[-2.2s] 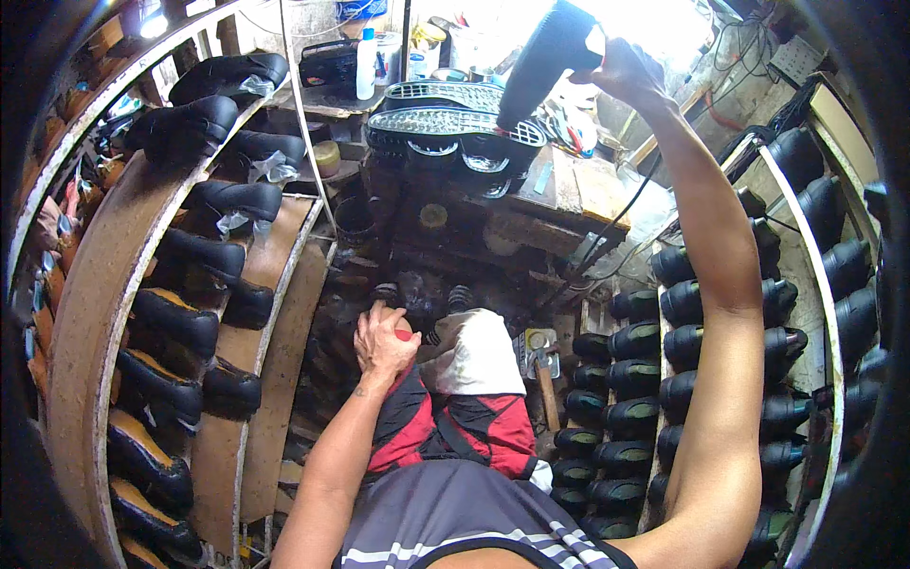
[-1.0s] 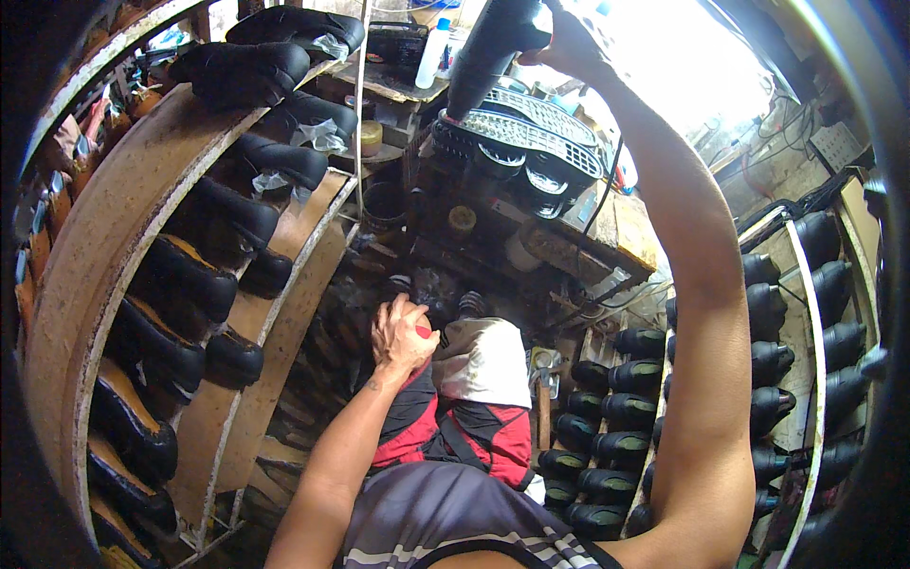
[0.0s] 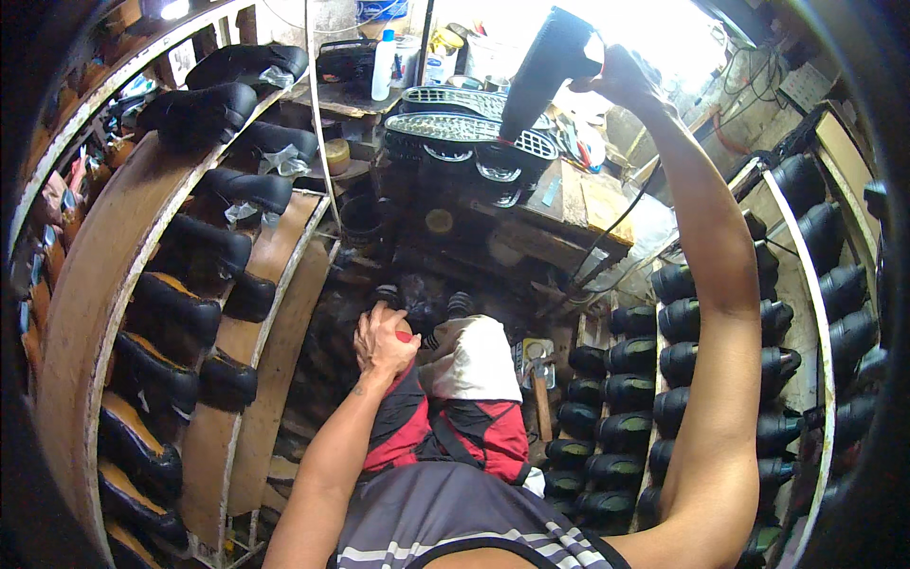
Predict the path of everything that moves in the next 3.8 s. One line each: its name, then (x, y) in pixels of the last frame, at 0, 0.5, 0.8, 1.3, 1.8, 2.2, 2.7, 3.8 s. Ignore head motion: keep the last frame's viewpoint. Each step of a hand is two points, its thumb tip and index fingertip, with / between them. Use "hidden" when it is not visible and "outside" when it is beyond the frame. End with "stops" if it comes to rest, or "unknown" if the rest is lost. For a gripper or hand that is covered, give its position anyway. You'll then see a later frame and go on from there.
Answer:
dark blue heat gun: (549, 68) (587, 85) (586, 86) (519, 50) (456, 36) (515, 46) (638, 133) (617, 197)
left hand: (416, 339)/(403, 315) (416, 340)/(403, 314) (416, 340)/(403, 315) (418, 340)/(404, 316) (417, 340)/(405, 317) (417, 339)/(404, 316) (418, 340)/(404, 316) (261, 303)/(266, 304)
right hand: (567, 86)/(587, 55) (610, 108)/(632, 81) (608, 103)/(631, 67) (540, 65)/(560, 42) (472, 50)/(491, 28) (529, 60)/(554, 45) (641, 161)/(676, 148) (615, 218)/(666, 219)

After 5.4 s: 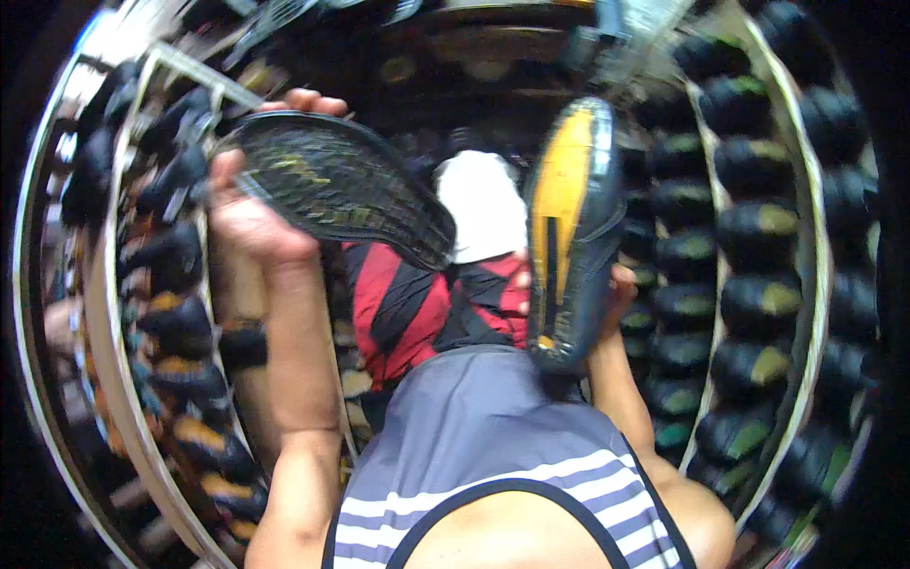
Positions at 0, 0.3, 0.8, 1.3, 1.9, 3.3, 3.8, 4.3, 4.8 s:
black leather shoe on a green last: (576, 235) (503, 220) (409, 254) (397, 262) (396, 256) (356, 263) (334, 265) (340, 265) (329, 262)
black rubber sole: (341, 185) (357, 223) (358, 218) (365, 191) (370, 189) (374, 193) (359, 200) (355, 207) (351, 199)
left hand: (200, 152)/(253, 88) (278, 188)/(312, 148) (298, 188)/(332, 152) (319, 186)/(370, 152) (328, 188)/(381, 153) (327, 198)/(380, 153) (313, 206)/(358, 153) (257, 241)/(271, 180) (258, 227)/(293, 156)
right hand: (638, 266)/(536, 240) (590, 286)/(538, 207) (500, 332)/(501, 234) (495, 338)/(492, 242) (492, 335)/(494, 240) (489, 341)/(490, 244) (483, 347)/(473, 247) (475, 369)/(435, 272) (485, 359)/(448, 259)

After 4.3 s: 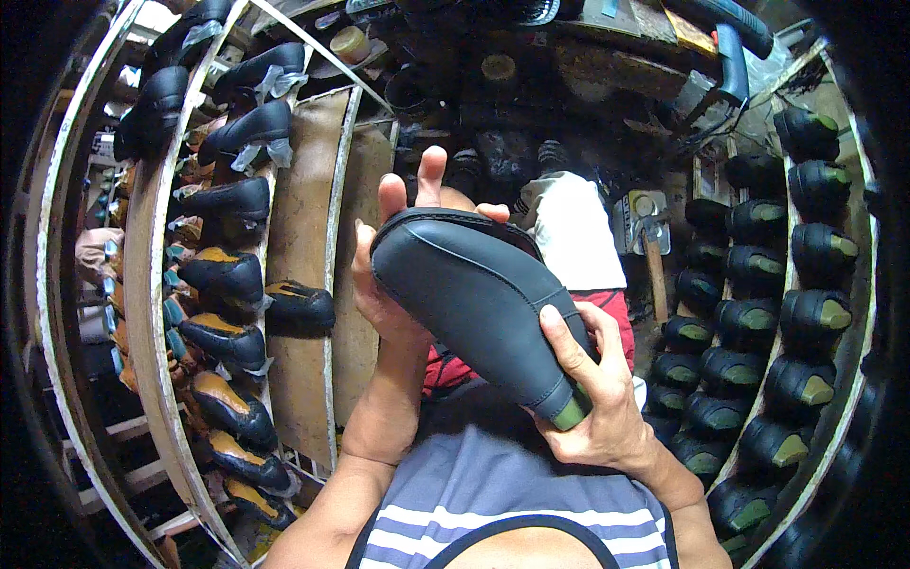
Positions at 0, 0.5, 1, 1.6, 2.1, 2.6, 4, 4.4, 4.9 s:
black leather shoe on a green last: (481, 310) (488, 307) (526, 278) (566, 231) (526, 230) (505, 220) (507, 192) (513, 193) (517, 223)
black rubber sole: (462, 219) (456, 210) (449, 224) (501, 265) (580, 323) (526, 279) (509, 236) (515, 236) (524, 275)
left hand: (348, 234)/(384, 172) (355, 219)/(410, 149) (493, 224)/(461, 146) (469, 238)/(421, 102) (527, 331)/(487, 249) (479, 279)/(477, 254) (518, 231)/(489, 216) (515, 227)/(489, 213) (496, 281)/(517, 194)
right hand: (545, 410)/(541, 312) (559, 403)/(557, 302) (587, 381)/(565, 260) (641, 290)/(569, 194) (707, 330)/(611, 222) (535, 285)/(543, 212) (514, 238)/(540, 194) (516, 244)/(545, 198) (528, 271)/(539, 198)

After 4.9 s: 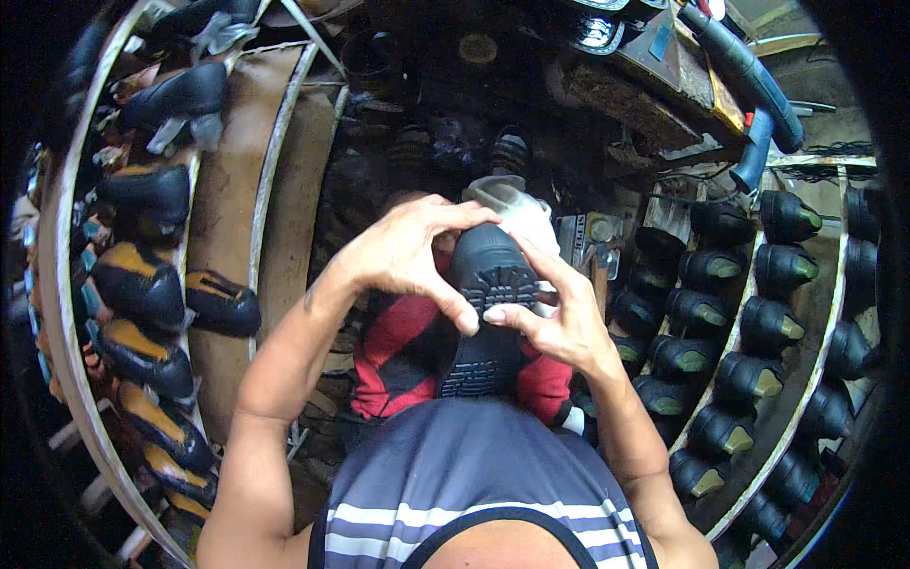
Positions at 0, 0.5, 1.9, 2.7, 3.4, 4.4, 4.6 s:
black leather shoe on a green last: (486, 263) (470, 298) (470, 282) (471, 288) (465, 294) (462, 359) (470, 389)
black rubber sole: (486, 324) (527, 273) (502, 280) (502, 286) (496, 297) (492, 384) (501, 410)
left hand: (457, 330)/(489, 224) (448, 302)/(459, 289) (477, 259)/(435, 241) (474, 256)/(445, 244) (472, 295)/(450, 252) (422, 410)/(446, 303) (431, 441)/(452, 326)
right hand: (492, 319)/(515, 237) (550, 298)/(494, 254) (528, 239)/(486, 237) (546, 260)/(486, 245) (550, 244)/(492, 222) (625, 222)/(545, 256) (650, 250)/(562, 293)

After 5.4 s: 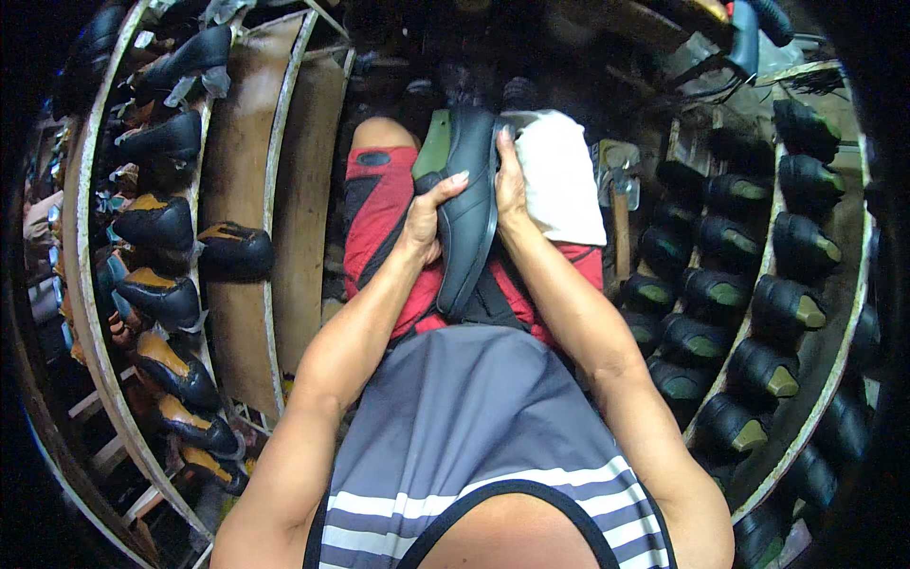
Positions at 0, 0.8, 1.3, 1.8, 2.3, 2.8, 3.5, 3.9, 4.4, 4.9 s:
black leather shoe on a green last: (464, 206) (466, 165) (468, 179) (429, 125) (457, 192) (463, 185) (454, 190) (455, 182) (469, 162) (465, 163)
black rubber sole: (491, 220) (500, 172) (490, 192) (404, 165) (452, 172) (457, 165) (452, 171) (455, 164) (464, 136) (462, 138)
wooden-handled hammer: (621, 225) (621, 225) (621, 225) (621, 225) (628, 210) (706, 211) (622, 323) (432, 205) (575, 290) (545, 204)
left hand: (458, 178)/(478, 186) (482, 188)/(464, 149) (487, 179)/(488, 187) (394, 212)/(282, 110) (406, 221)/(371, 130) (423, 212)/(390, 132) (416, 214)/(388, 143) (426, 205)/(384, 129) (425, 183)/(397, 108) (414, 188)/(393, 111)
right hand: (505, 131)/(475, 127) (512, 101)/(472, 96) (512, 149)/(506, 146) (466, 213)/(465, 124) (604, 237)/(642, 221) (686, 246)/(683, 212) (532, 393)/(527, 309) (474, 245)/(500, 281) (551, 303)/(529, 321) (566, 261)/(571, 300)

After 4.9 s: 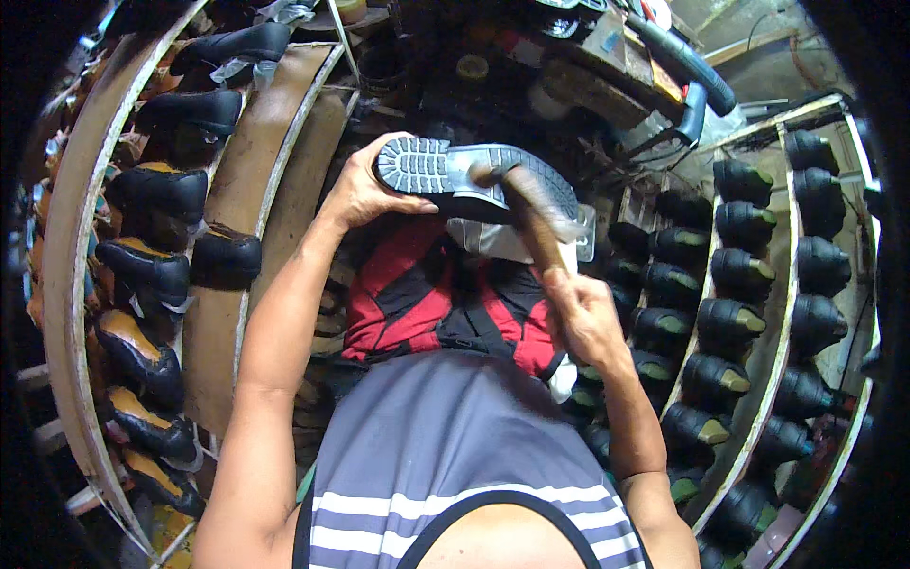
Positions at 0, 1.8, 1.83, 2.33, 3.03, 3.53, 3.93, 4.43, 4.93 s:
black leather shoe on a green last: (472, 196) (470, 220) (470, 218) (471, 213) (469, 216) (470, 222) (470, 226) stops
black rubber sole: (473, 176) (473, 206) (474, 204) (475, 201) (473, 204) (473, 208) stops
wooden-handled hammer: (537, 230) (645, 293) (621, 277) (624, 254) (621, 266) (660, 297) (582, 256) (620, 214) (670, 279)
left hand: (430, 210)/(418, 145) (413, 249)/(402, 172) (415, 249)/(403, 171) (415, 247)/(406, 170) (413, 255)/(401, 178) (416, 257)/(400, 182) (422, 255)/(406, 185) (422, 249)/(408, 192) (427, 246)/(412, 189)
right hand: (550, 277)/(550, 313) (663, 315)/(606, 321) (644, 304)/(596, 321) (631, 285)/(593, 310) (621, 302)/(584, 324) (650, 307)/(594, 319) (612, 274)/(579, 308) (624, 263)/(588, 296) (633, 300)/(579, 300)

